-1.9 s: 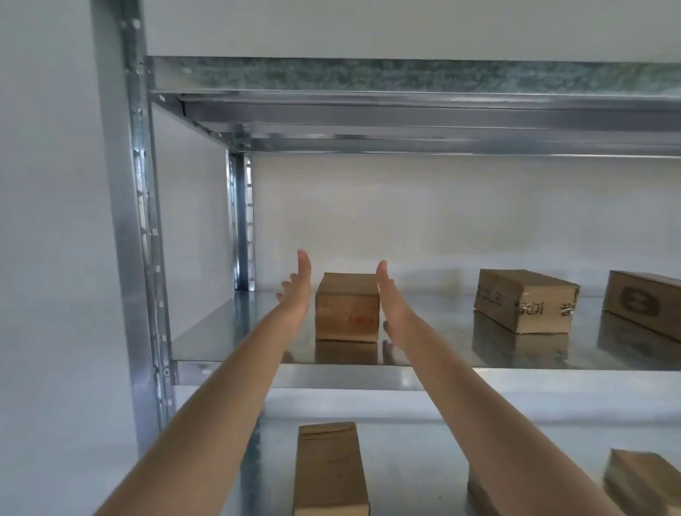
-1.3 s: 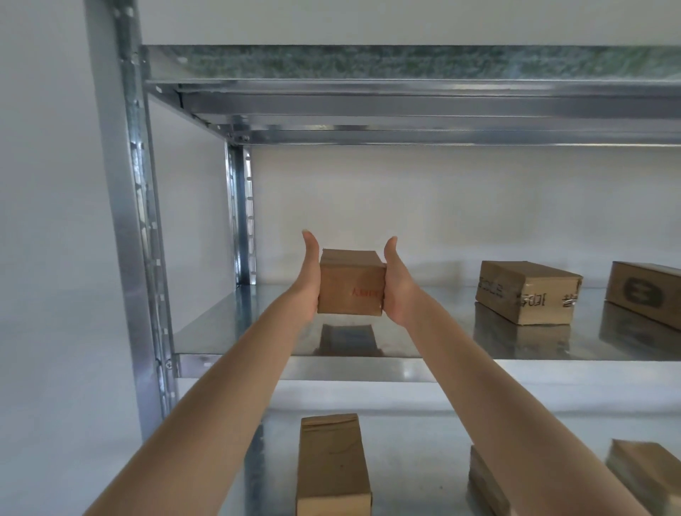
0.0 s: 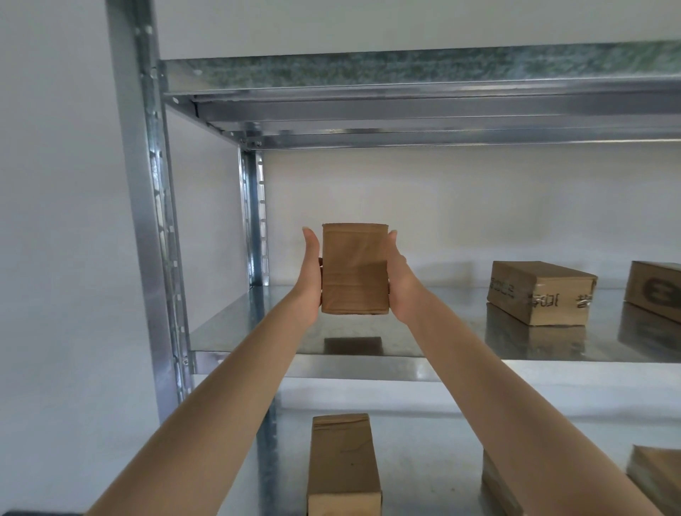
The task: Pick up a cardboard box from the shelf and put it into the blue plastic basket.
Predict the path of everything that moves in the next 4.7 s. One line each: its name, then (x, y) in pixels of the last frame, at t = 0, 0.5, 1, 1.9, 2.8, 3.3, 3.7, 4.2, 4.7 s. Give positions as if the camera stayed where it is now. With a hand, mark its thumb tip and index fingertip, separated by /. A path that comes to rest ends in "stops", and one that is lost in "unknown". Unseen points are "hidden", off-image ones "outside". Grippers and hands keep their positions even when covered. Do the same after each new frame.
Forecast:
small cardboard box with red print and white label: (354, 269) (358, 277) (357, 259) (359, 271) (352, 258) (279, 281) (63, 315) outside outside
left hand: (310, 231)/(350, 263) (317, 229)/(340, 262) (339, 260)/(337, 261) (308, 228)/(362, 255) (345, 261)/(333, 243) (273, 286)/(262, 265) (37, 328)/(47, 290) outside outside
right hand: (390, 223)/(375, 254) (391, 220)/(374, 258) (375, 260)/(373, 262) (393, 221)/(379, 255) (364, 260)/(378, 251) (293, 284)/(297, 260) (79, 322)/(103, 277) outside outside

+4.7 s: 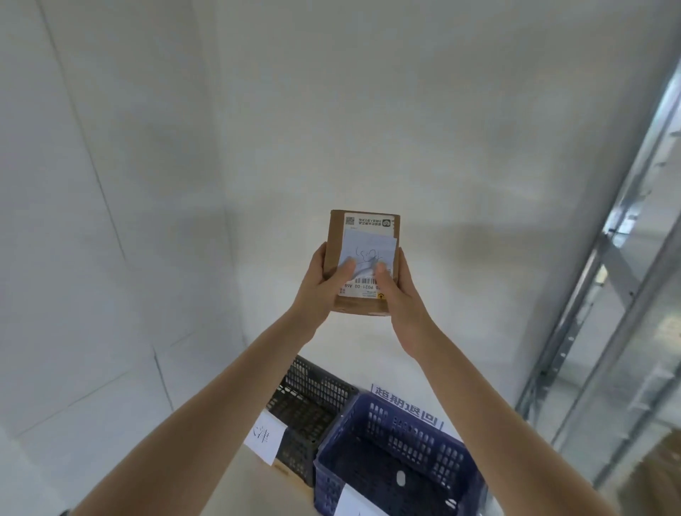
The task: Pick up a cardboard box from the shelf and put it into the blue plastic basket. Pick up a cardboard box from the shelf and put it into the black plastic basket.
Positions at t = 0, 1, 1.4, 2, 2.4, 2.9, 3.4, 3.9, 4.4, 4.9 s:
small cardboard box with red print and white label: (362, 262) (383, 392) (374, 449) (368, 454) (368, 454) (368, 449) stops
left hand: (354, 263)/(350, 246) (383, 384)/(378, 381) (370, 443)/(362, 437) (363, 449)/(357, 444) (362, 448)/(357, 444) (365, 448)/(359, 430) (373, 440)/(371, 415) (389, 467)/(387, 430) outside/(376, 482) outside/(477, 441)
right hand: (374, 263)/(374, 244) (385, 386)/(390, 388) (375, 442)/(383, 448) (367, 449)/(373, 454) (368, 450)/(374, 455) (371, 445)/(388, 458) (389, 443)/(411, 447) (403, 471)/(434, 470) outside outside

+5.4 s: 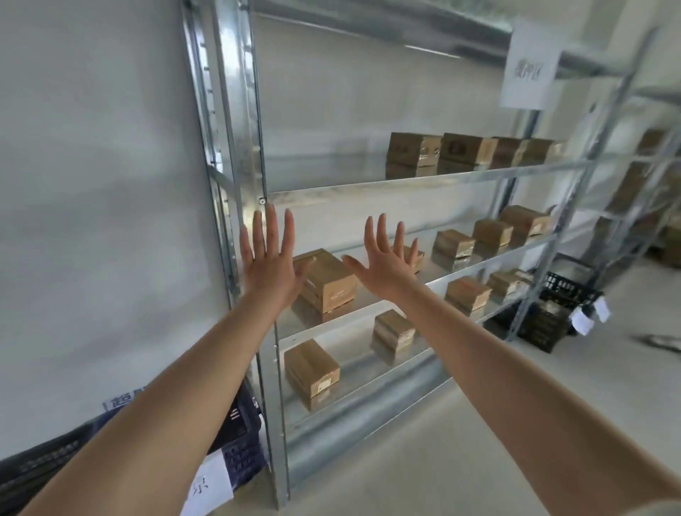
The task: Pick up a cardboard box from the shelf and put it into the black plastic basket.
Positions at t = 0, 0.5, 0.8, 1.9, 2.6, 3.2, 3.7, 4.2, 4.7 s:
cardboard box with black characters and cream label: (414, 149) (414, 149) (414, 149) (414, 149) (414, 149) (414, 146) (412, 143) (410, 134) (420, 137)
left hand: (313, 252)/(284, 209) (416, 196)/(393, 145) (426, 169)/(411, 121) (464, 135)/(456, 102) (419, 120)/(401, 133) (421, 114)/(431, 134) (426, 130)/(431, 134) (427, 141)/(418, 130) (429, 113)/(435, 126)
right hand: (342, 254)/(367, 217) (445, 194)/(473, 154) (452, 171)/(477, 133) (475, 147)/(486, 123) (452, 120)/(427, 138) (448, 117)/(421, 132) (436, 127)/(426, 135) (437, 141)/(427, 133) (460, 108)/(429, 125)

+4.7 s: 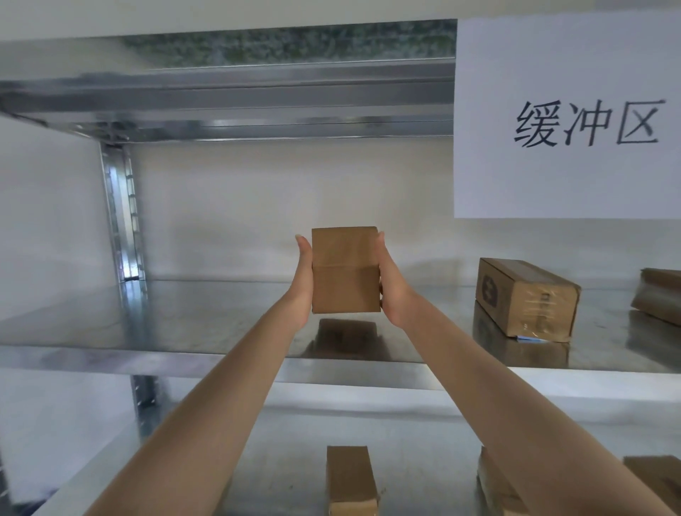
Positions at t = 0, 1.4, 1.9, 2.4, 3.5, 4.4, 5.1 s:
cardboard box with black characters and cream label: (346, 269) (355, 257) (354, 273) (353, 274) (233, 266) outside outside
left hand: (300, 235)/(344, 255) (331, 261)/(328, 259) (319, 239)/(341, 254) (309, 239)/(338, 264) (226, 270)/(218, 246) outside outside
right hand: (377, 224)/(359, 251) (374, 263)/(368, 262) (385, 239)/(371, 261) (410, 244)/(371, 256) (237, 267)/(243, 255) outside outside

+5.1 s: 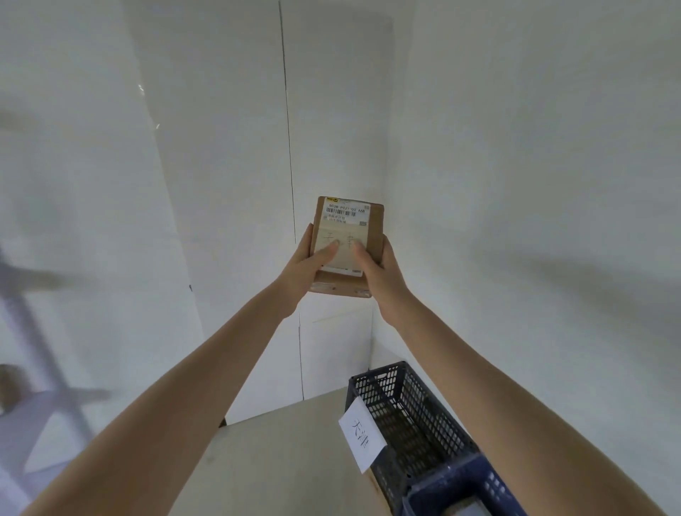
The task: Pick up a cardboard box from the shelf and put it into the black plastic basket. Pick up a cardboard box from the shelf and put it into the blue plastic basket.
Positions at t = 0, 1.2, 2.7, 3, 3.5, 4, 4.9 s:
cardboard box with black characters and cream label: (346, 246) (414, 286) (396, 408) (396, 407) (397, 397) stops
left hand: (340, 243)/(338, 223) (409, 278)/(413, 275) (393, 400)/(391, 398) (393, 401)/(390, 396) (394, 397)/(397, 387) (408, 394)/(420, 377) (484, 446)/(520, 421)
right hand: (353, 242)/(358, 233) (415, 281)/(422, 284) (394, 405)/(403, 414) (394, 403)/(404, 414) (403, 401)/(417, 418) (415, 412)/(437, 426) (485, 463)/(537, 511)

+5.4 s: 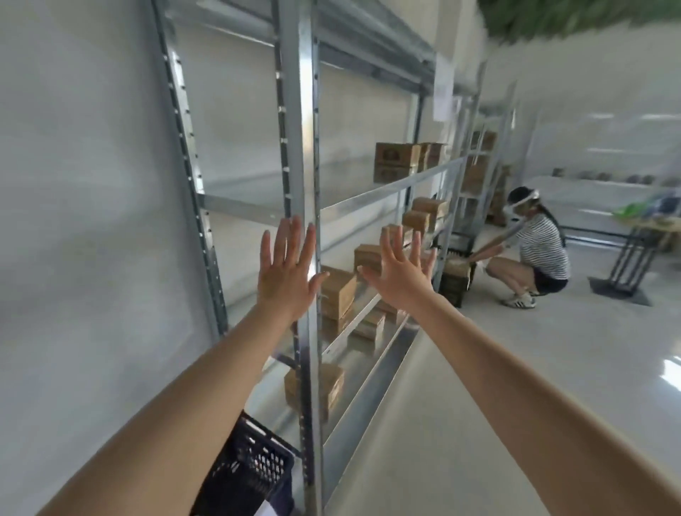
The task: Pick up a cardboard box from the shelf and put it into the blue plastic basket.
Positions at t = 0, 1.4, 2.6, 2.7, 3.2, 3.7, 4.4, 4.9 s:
long cardboard box with dark oval logo: (397, 155) (397, 155) (397, 155) (402, 155) (401, 153) (399, 146) (405, 143) (405, 144)
left hand: (329, 266)/(307, 220) (455, 150)/(445, 125) (419, 133)/(400, 147) (417, 134)/(416, 144) (418, 131)/(418, 141) (422, 127)/(412, 134) (424, 125)/(425, 134) (425, 120)/(420, 130)
right hand: (358, 264)/(383, 225) (476, 150)/(486, 130) (422, 137)/(408, 147) (422, 136)/(413, 148) (420, 131)/(411, 143) (420, 131)/(407, 139) (430, 123)/(412, 133) (430, 121)/(414, 132)

